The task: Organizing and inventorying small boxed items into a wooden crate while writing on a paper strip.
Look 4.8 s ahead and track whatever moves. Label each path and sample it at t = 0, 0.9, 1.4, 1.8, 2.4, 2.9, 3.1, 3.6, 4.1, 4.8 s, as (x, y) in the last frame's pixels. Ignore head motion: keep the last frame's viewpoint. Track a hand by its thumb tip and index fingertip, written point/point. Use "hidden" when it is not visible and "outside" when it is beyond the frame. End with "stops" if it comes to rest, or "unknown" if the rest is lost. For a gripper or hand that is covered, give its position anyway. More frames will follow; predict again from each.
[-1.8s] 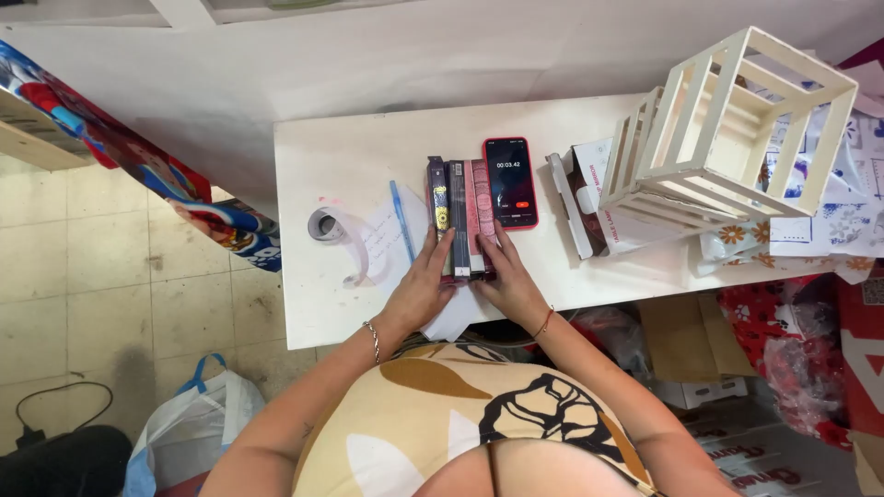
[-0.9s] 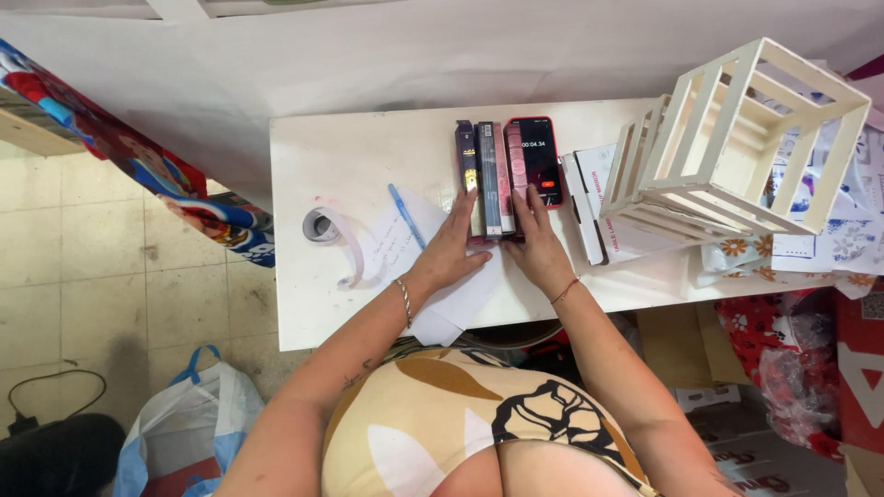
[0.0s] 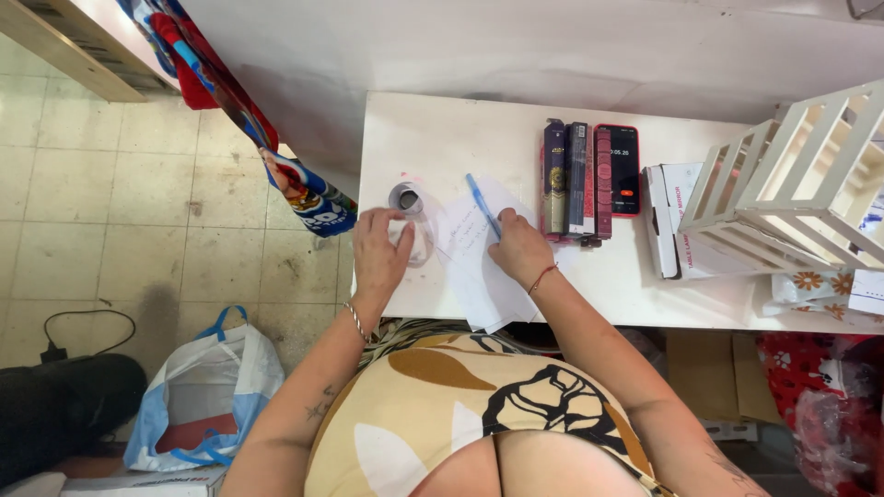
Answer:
blue ballpoint pen: (485, 208) (490, 246) (509, 277) (521, 285) (517, 298) (522, 317) (528, 322) (542, 315) (554, 261) (554, 255)
roll of white label strip: (409, 203) (433, 227) (437, 223) (452, 213) (445, 165) (430, 176) stops
left hand: (412, 227)/(400, 217) (442, 231)/(435, 185) (440, 235)/(431, 204) (440, 213)/(444, 200) (434, 204)/(446, 178) (475, 255)/(473, 227) (477, 257)/(470, 226) (481, 255)/(465, 225) (483, 262)/(459, 220) (482, 254)/(459, 218)
right hand: (498, 250)/(504, 224) (463, 230)/(474, 206) (481, 264)/(488, 242) (492, 275)/(502, 247) (496, 278)/(496, 264) (504, 294)/(499, 284) (504, 302)/(499, 292) (525, 289)/(519, 276) (499, 243)/(502, 238) (504, 241)/(504, 239)

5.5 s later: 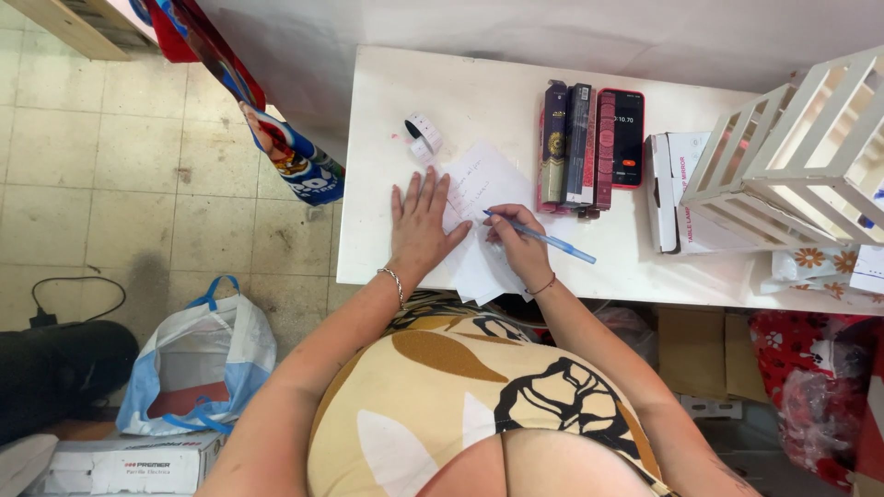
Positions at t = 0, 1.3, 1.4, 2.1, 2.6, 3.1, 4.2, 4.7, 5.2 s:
blue ballpoint pen: (539, 236) (497, 248) (496, 248) (486, 247) (484, 236) (462, 246) (484, 252) (527, 274) (530, 278)
left hand: (471, 222)/(448, 179) (466, 227)/(443, 181) (467, 229)/(449, 183) (460, 238)/(444, 175) (460, 244)/(454, 176) (454, 244)/(449, 173) (470, 214)/(469, 182) (476, 209)/(467, 177) (473, 223)/(467, 180)
right hand: (495, 215)/(492, 210) (472, 234)/(470, 201) (472, 234)/(471, 202) (475, 221)/(489, 194) (473, 216)/(491, 188) (446, 223)/(457, 211) (473, 233)/(480, 214) (513, 232)/(503, 229) (499, 238)/(501, 225)

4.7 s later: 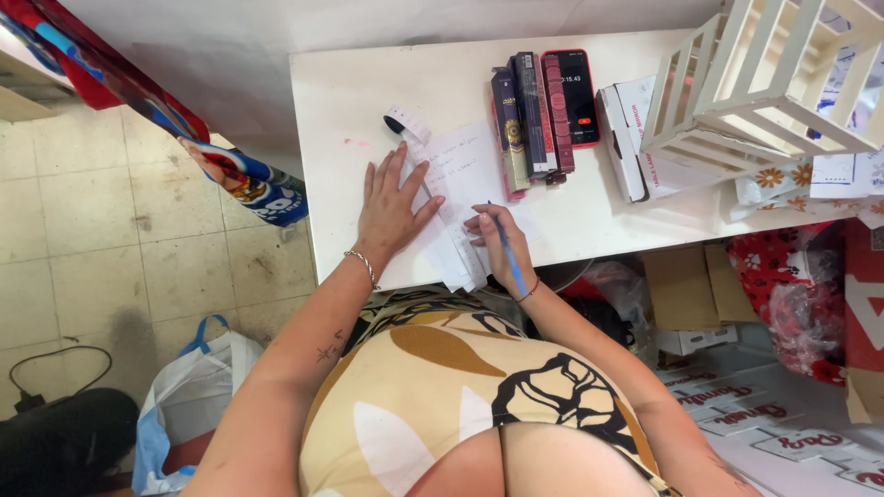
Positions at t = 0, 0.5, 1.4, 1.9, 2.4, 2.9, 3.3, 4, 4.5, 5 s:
blue ballpoint pen: (507, 250) (511, 253) (557, 182) (495, 243) (498, 247) (471, 243) (457, 214) (548, 224) (556, 252) (557, 251)
dark gray incense box: (532, 112) (532, 112) (534, 98) (472, 164) (460, 171) (454, 153) (461, 136) (481, 137) stops
purple and gold incense box: (511, 130) (511, 130) (511, 130) (511, 130) (511, 130) (511, 130) (511, 130) (511, 140) (461, 193) (466, 192)
left hand: (443, 197)/(427, 167) (444, 211)/(428, 169) (429, 200)/(419, 159) (427, 195)/(416, 159) (426, 195)/(417, 158) (427, 195)/(417, 159) (426, 195)/(418, 158) (425, 196)/(414, 158) (406, 131)/(419, 114) (417, 137)/(431, 121)
right hand: (484, 212)/(474, 211) (471, 221)/(471, 207) (539, 145)/(556, 129) (483, 210)/(492, 183) (470, 221)/(493, 198) (464, 209)/(463, 198) (452, 173)/(443, 167) (533, 178)/(551, 164) (508, 224)/(513, 220) (511, 223)/(515, 218)

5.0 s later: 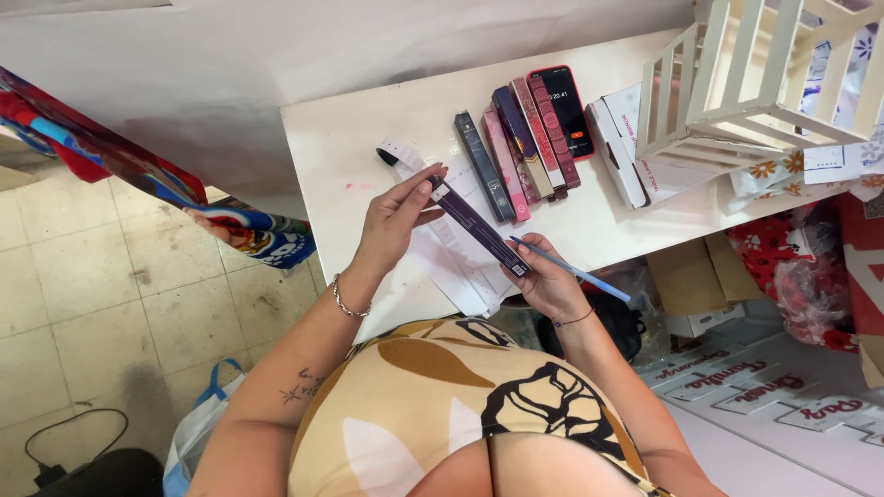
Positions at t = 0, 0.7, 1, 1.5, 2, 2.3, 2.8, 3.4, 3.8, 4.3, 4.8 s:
blue ballpoint pen: (570, 269) (558, 274) (538, 282) (481, 242) (481, 290) (493, 297) (497, 241) stops
purple and gold incense box: (478, 228) (474, 228) (460, 226) (467, 168) stops
left hand: (427, 184)/(438, 165) (426, 193)/(426, 171) (429, 187)/(416, 169) (443, 216)/(444, 200) (429, 238)/(438, 219) (435, 245)/(434, 215) stops
right hand: (522, 247)/(524, 241) (506, 247)/(504, 240) (483, 248)/(488, 229) (479, 201)/(478, 194) (455, 260)/(441, 246) (462, 266)/(449, 254) (448, 229)/(446, 224) (452, 233)/(455, 231) stops

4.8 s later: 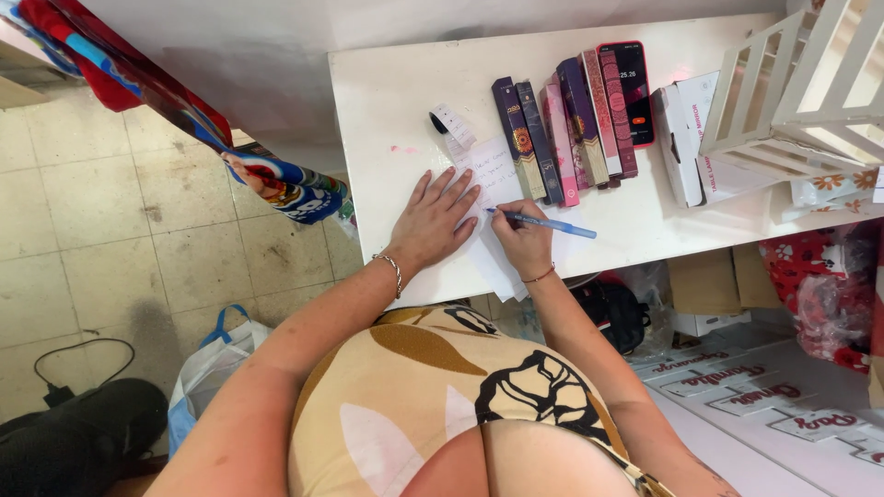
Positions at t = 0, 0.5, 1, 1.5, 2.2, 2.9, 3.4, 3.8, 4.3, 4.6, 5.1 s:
blue ballpoint pen: (541, 222) (543, 222) (552, 222) (545, 218) (536, 213) (537, 215) (539, 215) (539, 214) (539, 214) (550, 205) (530, 207)
right hand: (498, 209)/(501, 207) (502, 206)/(503, 206) (506, 204)/(508, 202) (505, 205)/(505, 204) (493, 201)/(495, 198) (496, 199)/(497, 198) (498, 199)/(499, 198) (500, 199)/(500, 199) (501, 198)/(502, 197) (505, 194)/(506, 192) (489, 194)/(491, 192)

